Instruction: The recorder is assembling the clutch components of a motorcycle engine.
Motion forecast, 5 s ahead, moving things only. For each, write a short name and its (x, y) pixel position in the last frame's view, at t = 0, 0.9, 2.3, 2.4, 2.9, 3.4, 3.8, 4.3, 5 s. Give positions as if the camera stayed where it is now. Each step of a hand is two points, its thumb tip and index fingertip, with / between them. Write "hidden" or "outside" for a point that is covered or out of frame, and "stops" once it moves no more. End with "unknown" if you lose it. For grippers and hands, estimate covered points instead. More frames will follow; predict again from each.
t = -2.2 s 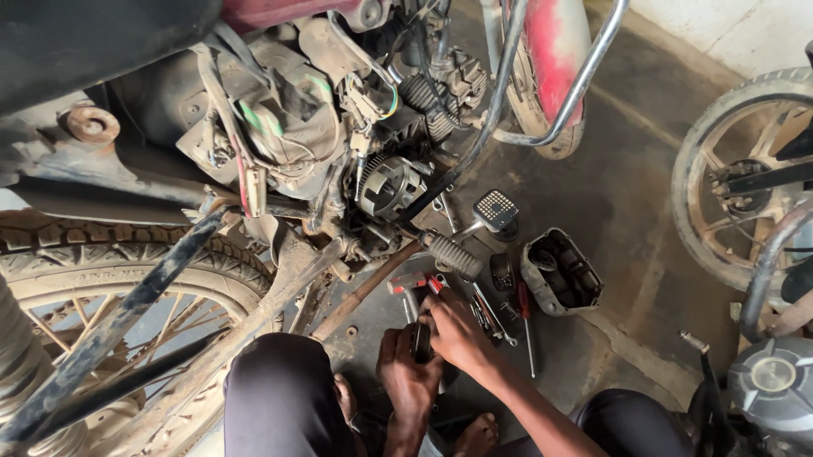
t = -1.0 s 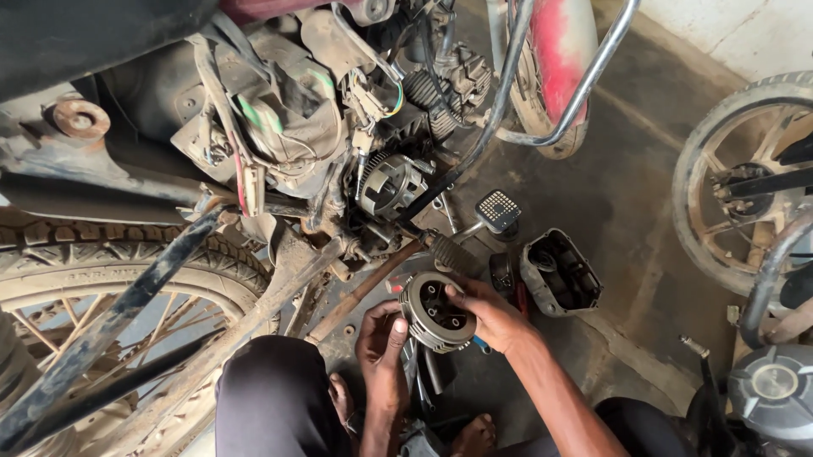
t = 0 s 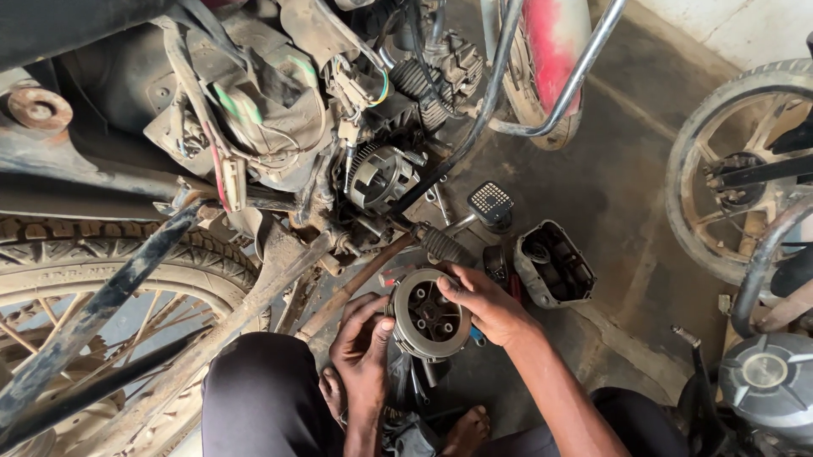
round metal clutch hub and plate assembly: (431, 314) (429, 319) (416, 308) (416, 308) (408, 302) (406, 303) (409, 307) (401, 308) (387, 312)
right hand: (442, 281)/(429, 269) (441, 287)/(423, 274) (438, 293)/(446, 267) (435, 295)/(432, 274) (426, 285)/(425, 269) (432, 284)/(429, 261) (430, 283)/(431, 258) (397, 341)/(415, 271) (400, 320)/(394, 287)

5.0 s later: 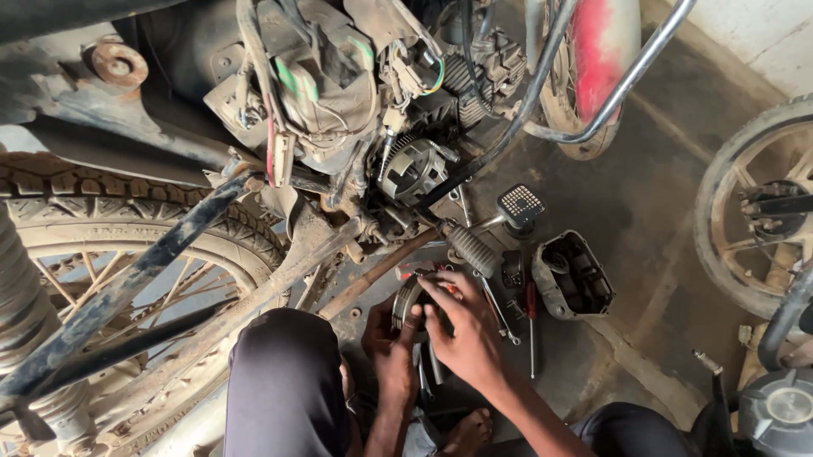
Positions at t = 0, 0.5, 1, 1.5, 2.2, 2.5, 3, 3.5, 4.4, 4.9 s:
round metal clutch hub and plate assembly: (412, 305) (411, 313) (418, 316) (429, 316) (433, 316) (455, 346) (469, 356) (471, 346) (494, 357) (494, 357)
dark cloth rag: (420, 434) (420, 434) (420, 434) (420, 434) (420, 434) (420, 434) (420, 434) (420, 434) (408, 413) (409, 405)
left hand: (416, 310)/(404, 299) (423, 319)/(410, 302) (429, 315)/(413, 299) (428, 317)/(410, 293) (428, 319)/(420, 299) (441, 329)/(430, 328) (451, 354)/(443, 355) (455, 347)/(443, 342) (425, 428)/(410, 422) unknown
right hand: (425, 313)/(422, 280) (412, 306)/(416, 287) (420, 298)/(420, 296) (421, 296)/(430, 285) (428, 297)/(434, 289) (459, 269)/(463, 268) (514, 236)/(521, 233) (518, 239)/(526, 234) (519, 246)/(527, 240) (514, 274)/(521, 264)

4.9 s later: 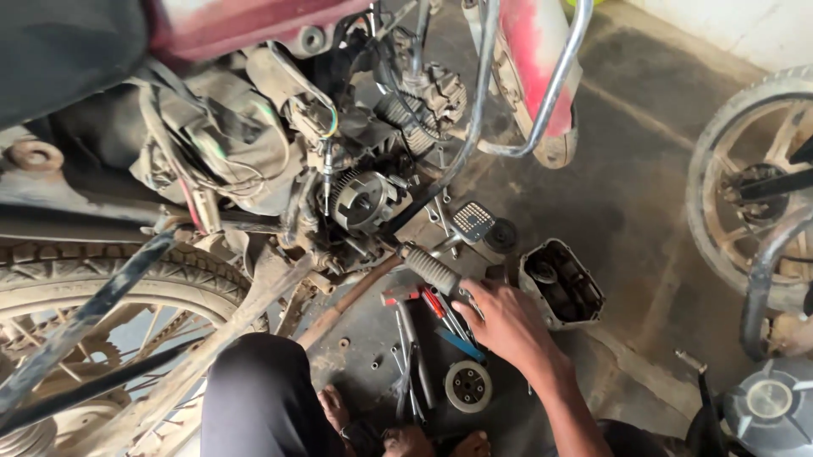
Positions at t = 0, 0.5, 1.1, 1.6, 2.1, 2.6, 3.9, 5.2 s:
dark cloth rag: (393, 441) (394, 434) (420, 311) (434, 379) (411, 397) stops
right hand: (456, 301)/(464, 291) (453, 310)/(461, 293) (415, 330)/(415, 310) (428, 304)/(421, 297) (395, 374)/(394, 366) (364, 227)/(372, 210) (366, 215)/(372, 202) (356, 230)/(380, 197)

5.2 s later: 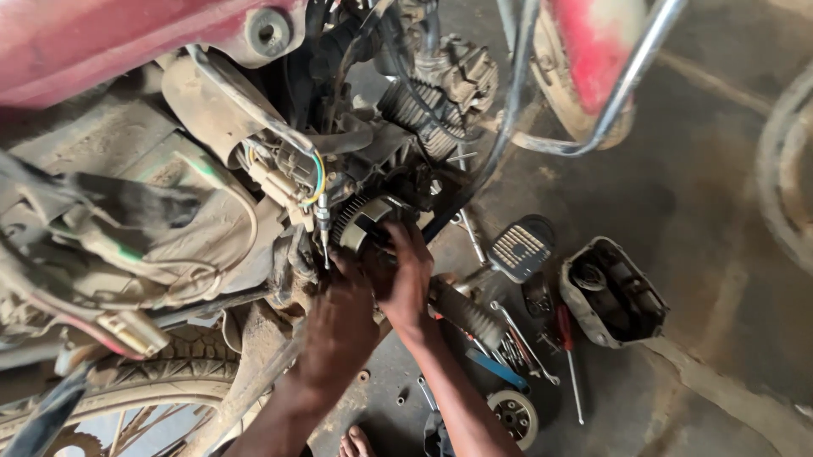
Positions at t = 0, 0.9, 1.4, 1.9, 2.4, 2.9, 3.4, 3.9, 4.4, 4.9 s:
left hand: (348, 287)/(335, 245) (379, 360)/(368, 348) (355, 283)/(349, 272) (352, 268)/(350, 280) (360, 272)/(349, 284) (358, 267)/(341, 277) (354, 262)/(346, 275) (365, 264)/(353, 272) (485, 400)/(459, 393) (492, 433)/(484, 396)
right hand: (360, 267)/(389, 225) (371, 246)/(370, 231) (371, 250)/(373, 231) (373, 260)/(375, 239) (403, 257)/(404, 236) (400, 231)/(401, 225) (405, 225)/(404, 220) (406, 237)/(408, 226) (570, 339)/(572, 328) (526, 399)/(527, 398)

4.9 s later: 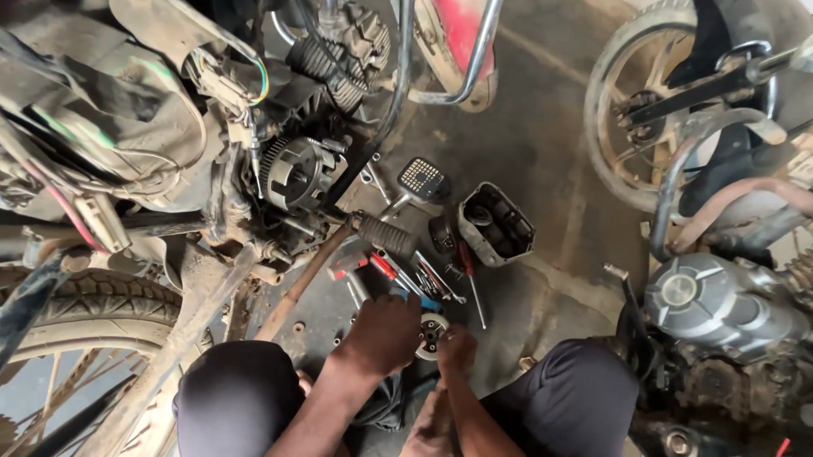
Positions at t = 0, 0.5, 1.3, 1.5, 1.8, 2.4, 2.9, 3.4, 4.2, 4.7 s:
round metal clutch hub and plate assembly: (431, 335) (416, 333) (460, 326) (466, 308) (448, 260) (381, 222) (346, 201) (344, 206) (332, 200) (332, 199)
left hand: (417, 339)/(408, 310) (421, 342)/(425, 328) (428, 327)/(430, 317) (435, 308)/(435, 301) (445, 272)/(430, 234) (370, 248)/(365, 232) (341, 244)/(329, 212) (326, 247)/(336, 214) (296, 257)/(291, 268) (310, 255)/(299, 255)
right hand: (452, 332)/(453, 331) (418, 326)/(419, 317) (474, 309)/(471, 303) (492, 294)/(486, 287) (478, 255)/(469, 245) (413, 229)/(397, 215) (364, 239)/(357, 198) (357, 238)/(361, 200) (353, 230)/(352, 187) (354, 228)/(349, 189)

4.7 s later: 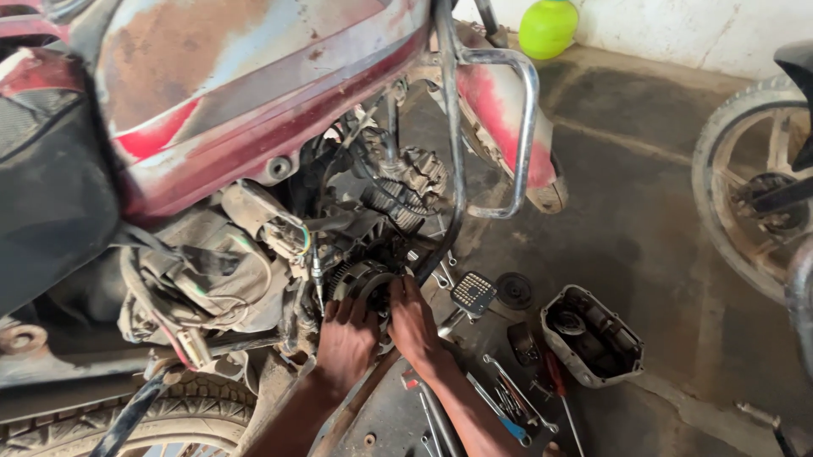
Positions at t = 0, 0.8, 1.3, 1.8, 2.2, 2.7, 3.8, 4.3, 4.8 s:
left hand: (365, 342)/(355, 342) (369, 337)/(365, 311) (368, 333)/(363, 318) (368, 332)/(362, 318) (368, 336)/(361, 318) (346, 337)/(343, 344) (363, 330)/(358, 313) (359, 325)/(339, 280) (358, 330)/(339, 274)

